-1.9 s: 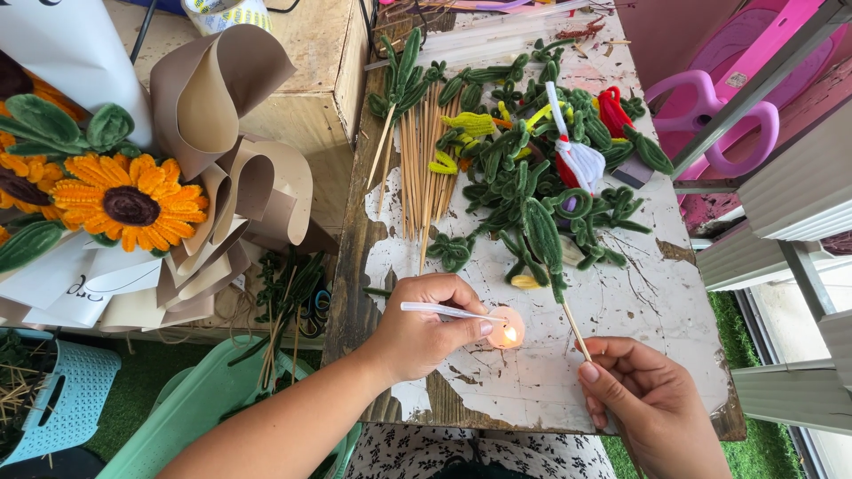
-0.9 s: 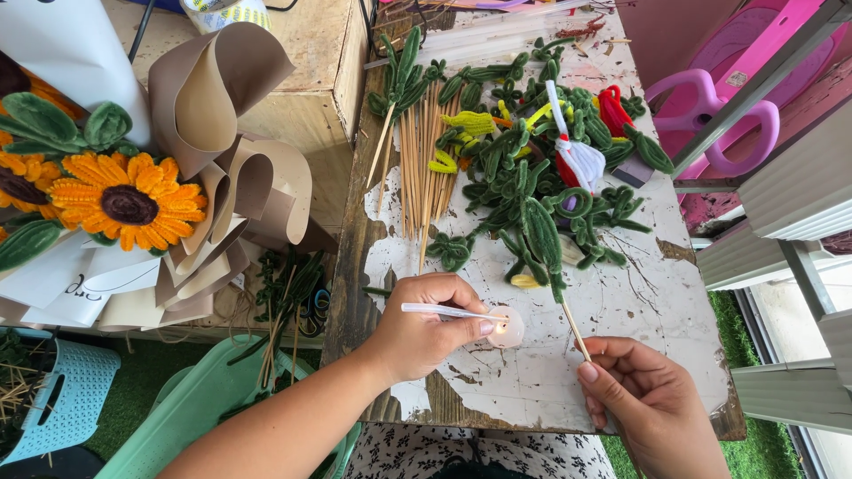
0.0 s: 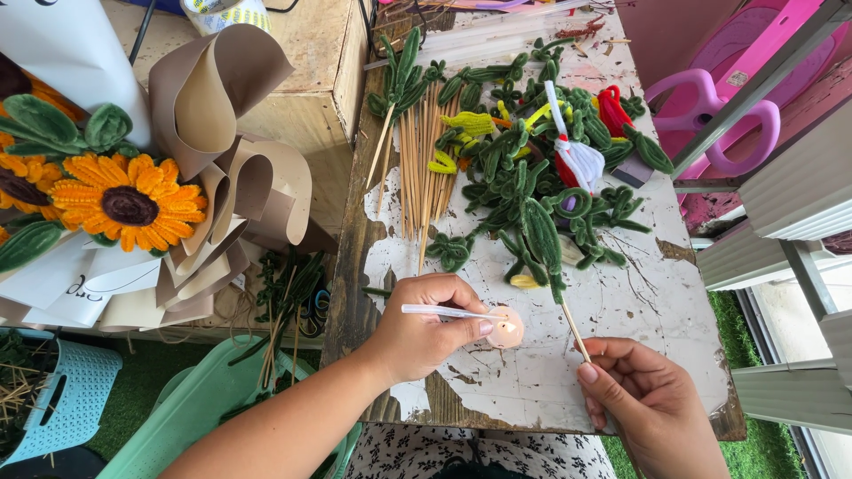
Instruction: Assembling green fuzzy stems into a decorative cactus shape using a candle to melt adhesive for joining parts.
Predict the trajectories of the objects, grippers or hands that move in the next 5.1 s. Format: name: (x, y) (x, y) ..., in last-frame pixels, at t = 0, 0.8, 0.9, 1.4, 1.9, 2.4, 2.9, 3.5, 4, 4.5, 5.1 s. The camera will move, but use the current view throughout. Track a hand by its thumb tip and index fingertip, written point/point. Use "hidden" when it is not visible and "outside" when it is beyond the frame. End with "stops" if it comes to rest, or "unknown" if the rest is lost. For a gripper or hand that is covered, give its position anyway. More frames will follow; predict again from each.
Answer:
translucent glue stick: (449, 311) (502, 408) (506, 410) (519, 431) (505, 396) (384, 290) (498, 203) (438, 179) (517, 166) (491, 163) (408, 120)
wooden skewer with green fuzzy leaf tip: (559, 298) (549, 312) (547, 317) (551, 326) (559, 327) (611, 328) (695, 319) (710, 318) (715, 321) (667, 319) (620, 297)
left hand: (489, 326)/(482, 316) (546, 381)/(536, 383) (549, 379)/(537, 381) (556, 401)/(549, 407) (550, 378)/(522, 386) (429, 270)/(444, 251) (487, 213)/(511, 228) (407, 206)/(436, 212) (486, 190)/(510, 195) (475, 198)/(498, 193) (433, 159)/(422, 136)
right hand: (584, 372)/(581, 351) (573, 397)/(571, 381) (572, 400)/(569, 384) (577, 408)/(571, 388) (582, 413)/(577, 391) (621, 417)/(612, 389) (686, 410)/(683, 382) (704, 401)/(697, 375) (707, 406)/(703, 378) (669, 404)/(666, 384) (637, 384)/(628, 367)

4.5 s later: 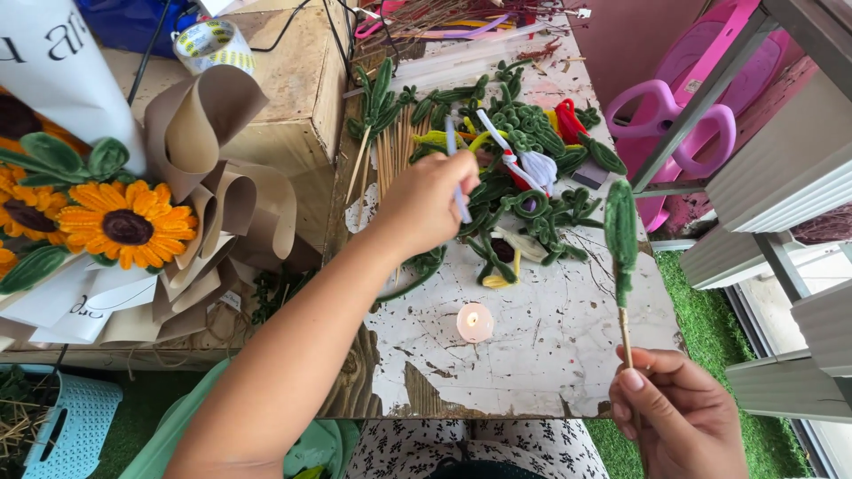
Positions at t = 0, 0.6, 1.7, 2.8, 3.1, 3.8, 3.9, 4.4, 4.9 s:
translucent glue stick: (455, 170) (373, 135) (475, 204) (477, 184) (501, 198) (497, 192) (492, 181) (406, 264) (403, 218)
wooden skewer with green fuzzy leaf tip: (622, 301) (577, 282) (543, 285) (557, 283) (557, 284) (547, 281) (552, 278) (589, 268) (600, 278)
green fuzzy leaf: hidden hidden (512, 276) (516, 260) (523, 272) (516, 264) (523, 259) (609, 242) (624, 264)
left hand: (444, 203)/(462, 196) (400, 168)/(386, 148) (512, 232)/(482, 254) (498, 224)/(468, 221) (500, 241)/(497, 240) (503, 234)/(487, 231) (509, 226)/(485, 222) (388, 288)/(422, 231) (406, 211)/(432, 217)
right hand: (629, 379)/(625, 360) (596, 361)/(588, 346) (557, 322)/(555, 306) (563, 296)/(578, 301) (561, 294)/(565, 304) (551, 293)/(559, 306) (557, 290)/(565, 311) (596, 298)/(590, 309) (615, 312)/(616, 328)

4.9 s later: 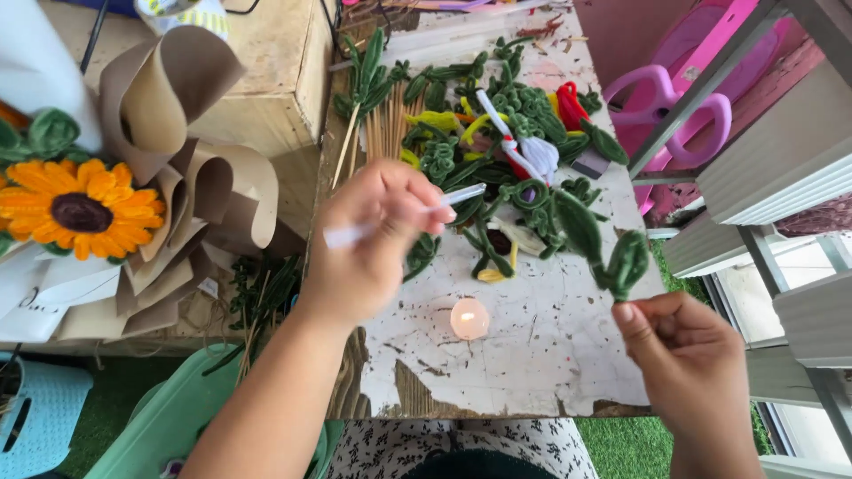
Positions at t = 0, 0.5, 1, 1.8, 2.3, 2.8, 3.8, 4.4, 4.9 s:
translucent glue stick: (403, 216) (585, 269) (405, 308) (422, 326) (422, 325) (422, 325) (421, 325) (440, 352) (513, 398)
wooden skewer with green fuzzy leaf tip: (603, 277) (598, 287) (593, 296) (571, 296) (572, 297) (572, 296) (571, 295) (583, 300) (561, 313)
green fuzzy leaf: (628, 262) (624, 267) (619, 272) (596, 276) (596, 275) (596, 274) (595, 272) (602, 272) (580, 283)
left hand: (409, 209)/(434, 213) (604, 285)/(608, 307) (443, 304)/(449, 310) (450, 324)/(458, 318) (451, 324)/(460, 319) (451, 324)/(460, 319) (450, 325)/(459, 319) (481, 363)/(487, 345) (528, 376)/(548, 378)
right hand: (618, 313)/(618, 328) (583, 336)/(588, 350) (606, 329)/(610, 340) (585, 328)/(587, 339) (585, 327)/(587, 338) (585, 326)/(586, 338) (584, 325)/(585, 337) (595, 341)/(595, 329) (577, 372)/(576, 352)

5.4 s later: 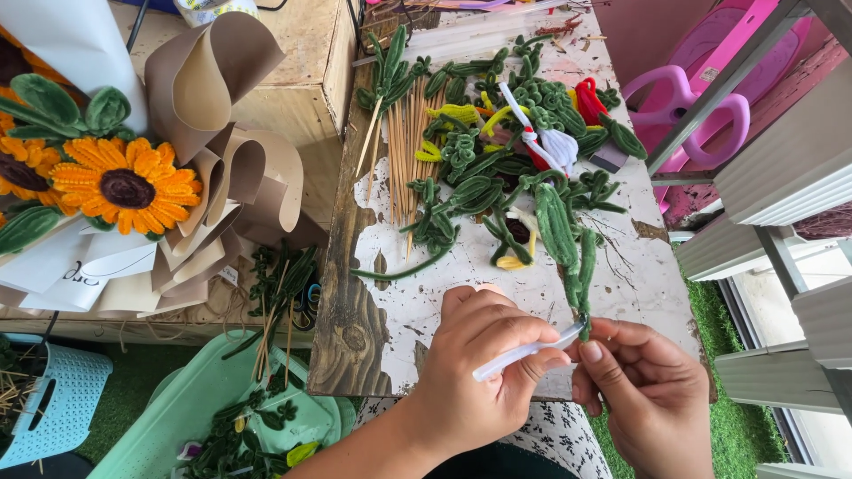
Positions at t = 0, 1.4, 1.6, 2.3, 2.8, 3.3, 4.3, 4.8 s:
translucent glue stick: (527, 351) (532, 107) (589, 116) (445, 40) (419, 249) (438, 279) (441, 262) (365, 248)
wooden skewer with green fuzzy leaf tip: (574, 295) (776, 286) (769, 291) (643, 231) (536, 239) (531, 248) (551, 269) (612, 256)
green fuzzy leaf: (587, 263) (825, 259) (818, 264) (673, 198) (568, 206) (556, 218) (569, 242) (629, 222)
green fuzzy leaf: hidden hidden hidden (535, 95) (494, 247) (497, 256) (525, 284) (579, 237)
left hand: (563, 350)/(549, 340) (550, 105)/(553, 99) (557, 113)/(599, 109) (520, 81)/(475, 40) (504, 253)/(435, 255) (514, 265)/(451, 284) (515, 274)/(462, 258) (411, 236)/(403, 229)
right hand: (588, 352)/(589, 331) (754, 338)/(770, 333) (759, 338)/(768, 329) (653, 283)/(656, 269) (559, 289)/(564, 273) (533, 292)/(560, 280) (566, 300)/(577, 308) (608, 297)/(626, 275)

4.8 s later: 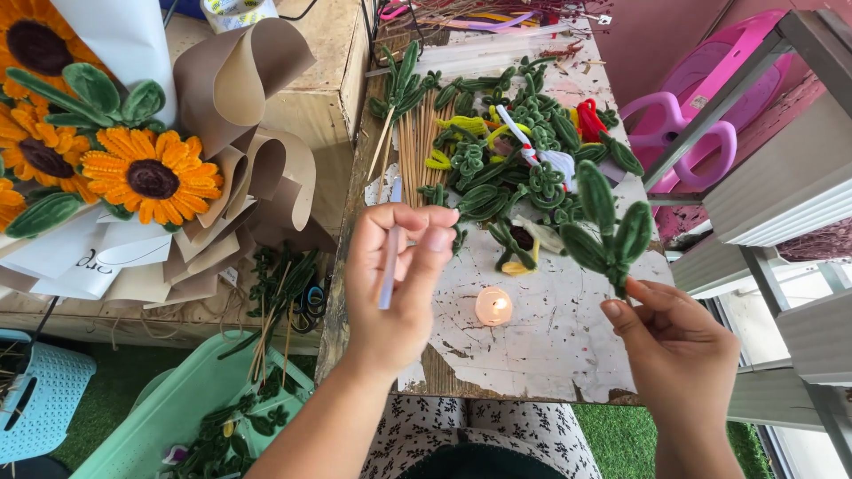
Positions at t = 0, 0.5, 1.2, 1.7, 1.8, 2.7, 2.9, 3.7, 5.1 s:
translucent glue stick: (391, 245) (416, 303) (449, 314) (451, 316) (451, 316) (452, 315) (451, 315) (454, 315) (529, 355)
wooden skewer with green fuzzy leaf tip: (615, 266) (620, 281) (591, 282) (598, 279) (598, 279) (599, 277) (599, 277) (608, 273) (569, 279)
green fuzzy leaf: (632, 234) (639, 248) (610, 250) (613, 244) (614, 243) (617, 241) (617, 241) (629, 233) (597, 232)
green fuzzy leaf: (584, 247) (592, 260) (565, 261) (571, 254) (572, 254) (574, 250) (573, 250) (581, 241) (538, 241)
left hand: (437, 235)/(427, 229) (449, 286)/(463, 287) (475, 312)/(472, 307) (478, 313)/(476, 308) (478, 313)/(476, 309) (478, 314)/(476, 311) (478, 314)/(475, 309) (480, 314)/(476, 312) (572, 344)/(549, 336)
right hand: (611, 305)/(628, 285) (621, 315)/(637, 295) (602, 329)/(604, 299) (605, 321)/(603, 304) (605, 320)/(603, 303) (609, 319)/(603, 306) (607, 318)/(603, 305) (613, 315)/(611, 323) (584, 364)/(584, 335)

